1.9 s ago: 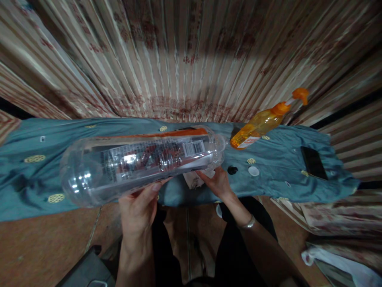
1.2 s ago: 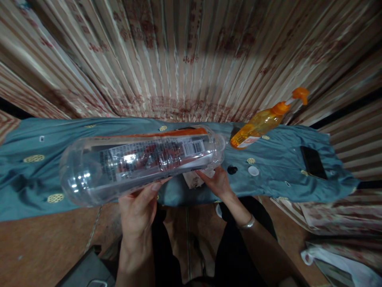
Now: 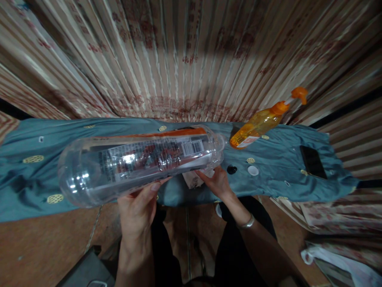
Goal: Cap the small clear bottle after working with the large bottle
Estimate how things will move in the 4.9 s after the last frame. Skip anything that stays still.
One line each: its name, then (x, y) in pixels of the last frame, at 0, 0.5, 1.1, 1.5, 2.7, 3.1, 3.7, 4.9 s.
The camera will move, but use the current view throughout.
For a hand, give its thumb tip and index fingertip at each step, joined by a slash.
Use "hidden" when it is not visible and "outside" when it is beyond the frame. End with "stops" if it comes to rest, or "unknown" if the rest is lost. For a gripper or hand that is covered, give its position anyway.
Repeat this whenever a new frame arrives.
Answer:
large clear plastic bottle: (140, 163) (138, 164) (138, 164) (138, 165) (138, 164) (138, 164) (142, 163) (150, 161)
left hand: (163, 178)/(148, 165) (162, 179)/(151, 171) (164, 179)/(147, 164) (163, 178)/(145, 166) (164, 180)/(143, 163) (164, 179)/(144, 162) (162, 179)/(140, 157) (162, 180)/(144, 157)

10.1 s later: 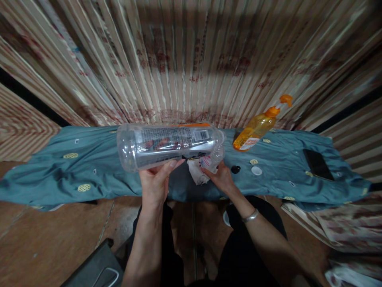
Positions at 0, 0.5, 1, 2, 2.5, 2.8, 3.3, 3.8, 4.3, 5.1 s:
left hand: (177, 159)/(161, 144) (176, 158)/(154, 139) (173, 156)/(155, 134) (171, 153)/(154, 132) (171, 152)/(160, 137) (171, 152)/(157, 134) (173, 154)/(155, 133) (173, 155)/(157, 137) (172, 156)/(154, 137) (176, 155)/(160, 136)

